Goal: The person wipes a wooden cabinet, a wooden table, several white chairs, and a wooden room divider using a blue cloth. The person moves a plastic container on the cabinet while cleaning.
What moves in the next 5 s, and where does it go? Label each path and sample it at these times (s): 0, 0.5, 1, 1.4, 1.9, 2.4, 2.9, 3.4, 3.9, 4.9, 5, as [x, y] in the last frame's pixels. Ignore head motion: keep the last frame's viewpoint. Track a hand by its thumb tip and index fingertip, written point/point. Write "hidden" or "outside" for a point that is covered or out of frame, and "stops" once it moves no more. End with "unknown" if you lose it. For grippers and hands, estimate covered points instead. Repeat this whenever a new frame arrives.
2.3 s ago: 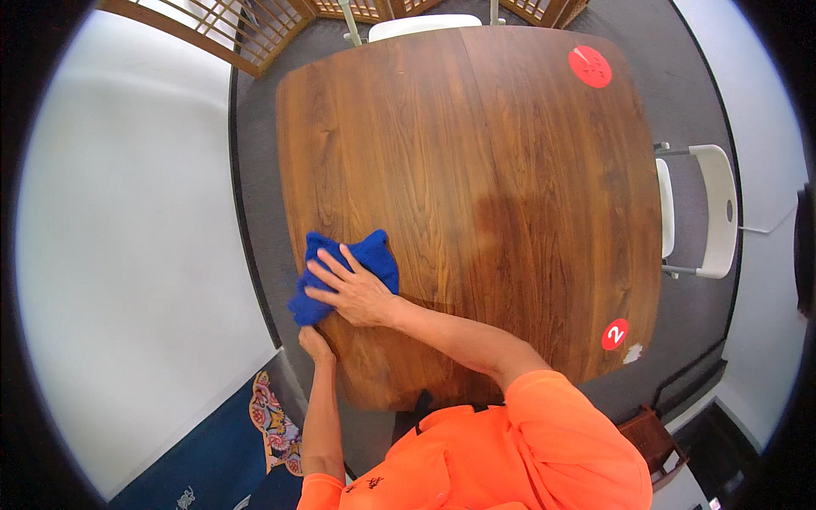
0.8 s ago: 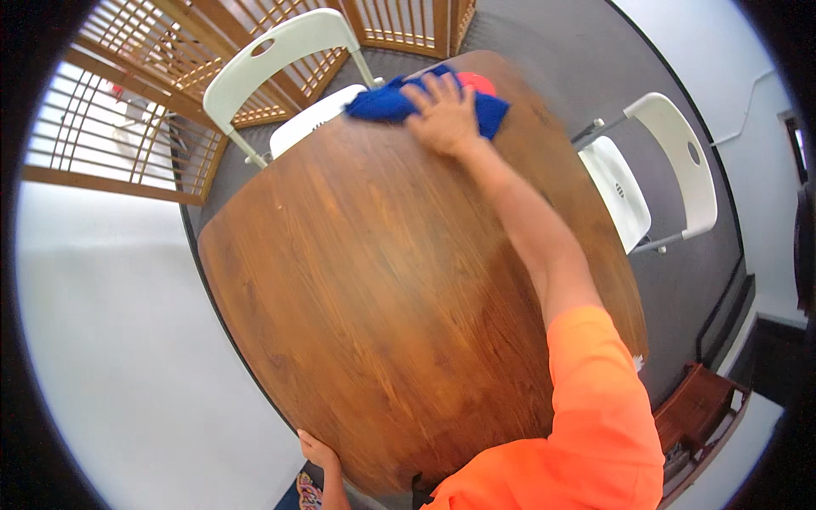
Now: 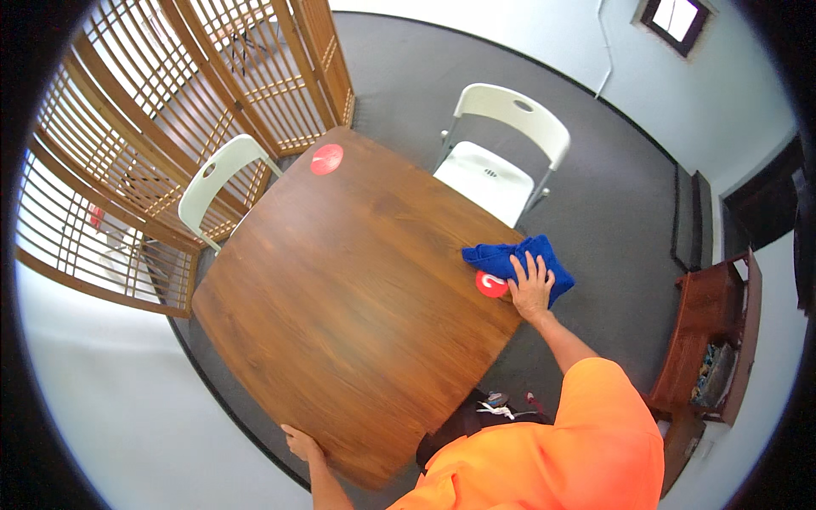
blue cloth: [523, 264] [510, 367] [612, 313] [600, 253] [524, 179] [473, 169] [428, 189] [510, 209] [485, 170] [566, 151] [557, 137]
left hand: [282, 424]/[294, 431] [319, 435]/[306, 430] [476, 313]/[468, 301] [486, 260]/[476, 249] [477, 243]/[460, 236] [489, 253]/[468, 245] [492, 247]/[470, 244] [491, 247]/[469, 244] [490, 246]/[468, 238] [488, 240]/[472, 231] [496, 229]/[481, 219]
right hand: [509, 281]/[514, 257] [518, 360]/[517, 347] [619, 310]/[617, 300] [607, 249]/[602, 241] [530, 173]/[519, 169] [485, 175]/[472, 172] [436, 189]/[424, 193] [527, 202]/[525, 210] [498, 172]/[486, 168] [568, 145]/[564, 152] [560, 134]/[556, 139]

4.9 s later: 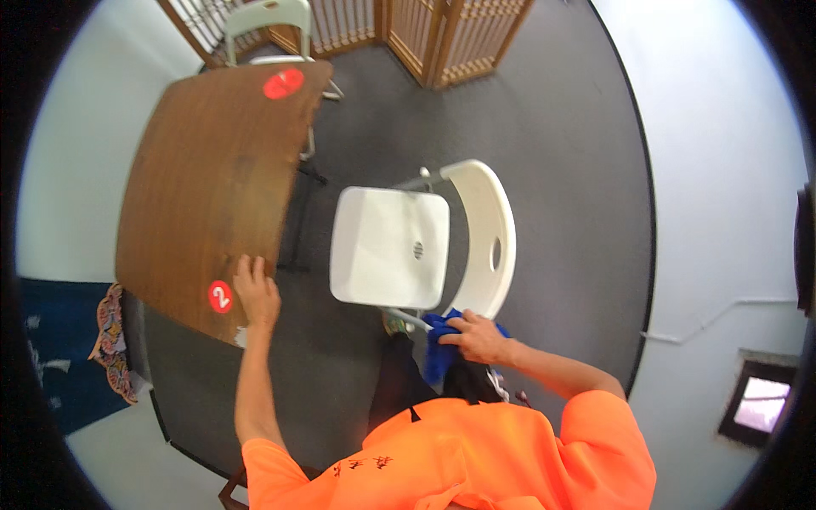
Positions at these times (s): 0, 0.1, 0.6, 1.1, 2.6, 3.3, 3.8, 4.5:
blue cloth: [449, 340] [467, 321] [525, 327] [594, 340] [648, 81] [599, 19] outside outside
left hand: [268, 279]/[261, 258] [278, 283]/[272, 262] [450, 362]/[453, 349] [560, 293]/[561, 288] [601, 77]/[601, 80] [569, 6]/[570, 8] outside outside
right hand: [461, 341]/[444, 337] [477, 324]/[461, 321] [536, 319]/[529, 314] [602, 340]/[602, 338] [657, 82]/[649, 75] [604, 18]/[597, 13] outside outside

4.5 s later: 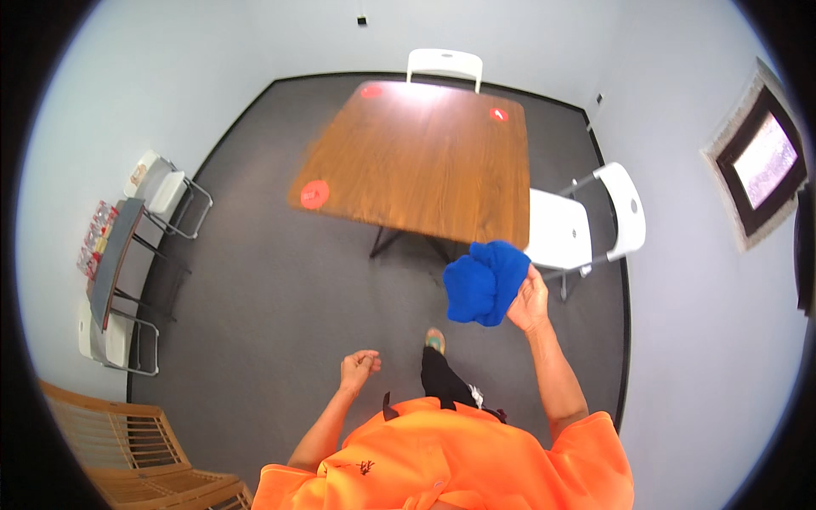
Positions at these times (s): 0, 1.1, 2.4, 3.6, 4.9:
blue cloth: [485, 282] [310, 180] [367, 113] [321, 139] [209, 269]
left hand: [369, 355]/[377, 353] [265, 217]/[269, 215] [296, 198]/[293, 202] [302, 204]/[299, 205] [193, 294]/[207, 292]
right hand: [529, 262]/[503, 255] [307, 201]/[304, 190] [371, 126]/[368, 118] [324, 154]/[318, 148] [206, 262]/[205, 262]

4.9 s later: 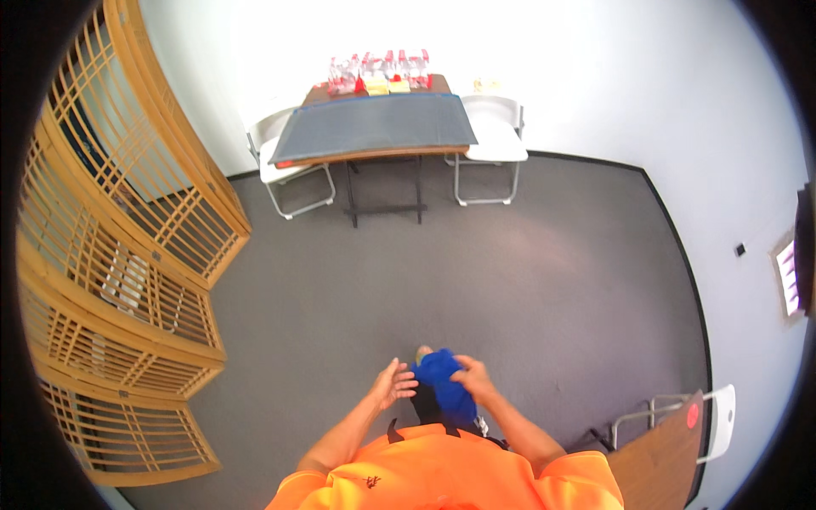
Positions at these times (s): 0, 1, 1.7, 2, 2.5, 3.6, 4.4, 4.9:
blue cloth: [442, 380] [356, 177] [475, 142] [424, 123] [298, 144] [453, 89] [442, 81] [437, 92]
left hand: [396, 362]/[408, 368] [349, 171]/[350, 166] [283, 165]/[276, 155] [286, 170]/[275, 164] [288, 173]/[278, 163] [341, 132]/[340, 123] stops
right hand: [450, 376]/[449, 359] [368, 177]/[372, 179] [471, 144]/[482, 134] [407, 133]/[414, 121] [283, 150]/[279, 148] [457, 94]/[463, 88] [446, 90]/[444, 84] [421, 100]/[419, 89]

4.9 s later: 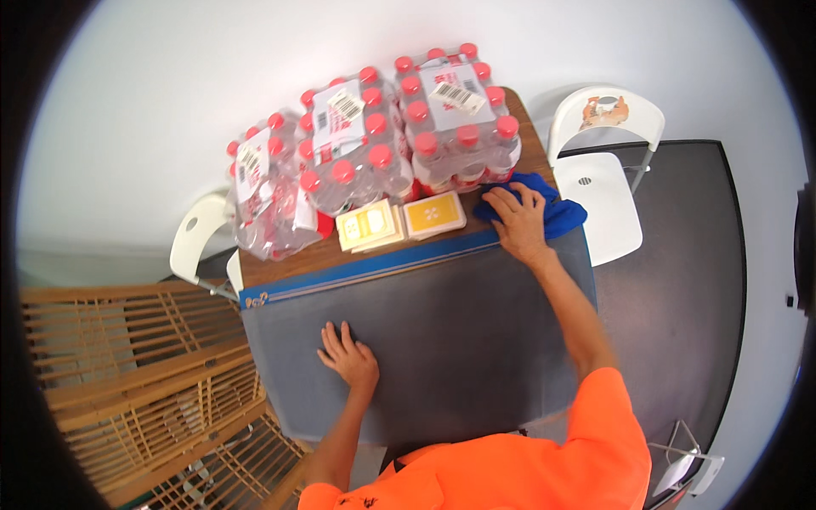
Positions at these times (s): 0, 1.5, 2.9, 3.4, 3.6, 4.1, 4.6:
blue cloth: [535, 207] [494, 119] [352, 97] [256, 146] [267, 148] [439, 207] [533, 227]
left hand: [355, 344]/[343, 324] [369, 339]/[352, 320] [377, 342]/[359, 322] [379, 340]/[361, 320] [381, 340]/[364, 321] [373, 340]/[357, 321] [369, 339]/[361, 319]
right hand: [497, 222]/[488, 196] [515, 110]/[497, 49] [333, 102]/[321, 82] [254, 154]/[232, 144] [258, 146]/[236, 141] [471, 218]/[472, 155] [525, 231]/[506, 208]

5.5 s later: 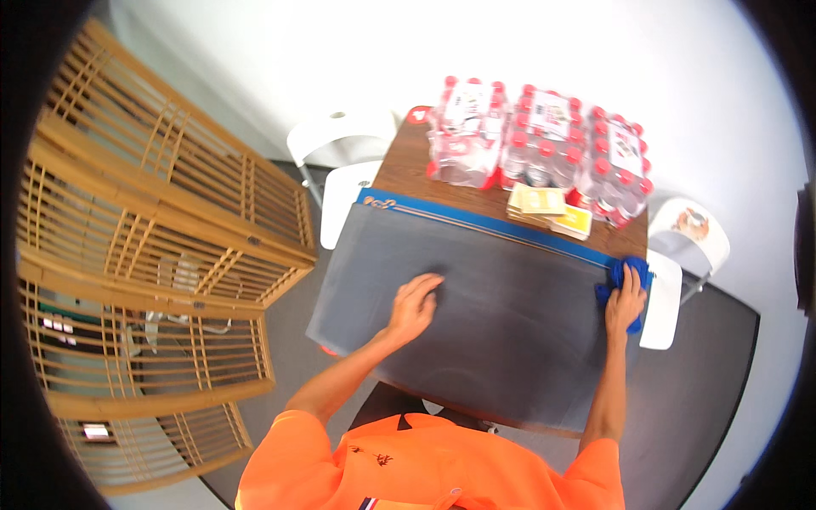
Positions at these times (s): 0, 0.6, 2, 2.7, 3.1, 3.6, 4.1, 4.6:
blue cloth: [624, 288] [370, 273] [394, 203] [400, 179] [332, 201] [400, 202] [325, 189] [309, 203]
left hand: [431, 296]/[440, 279] [283, 319]/[287, 313] [304, 131]/[305, 131] stops
right hand: [620, 291]/[626, 264] [367, 294]/[352, 277] [387, 211]/[389, 196] [397, 186]/[399, 171] [325, 215]/[322, 202] [402, 214]/[406, 197] [314, 199]/[326, 188] [302, 211]/[315, 199]

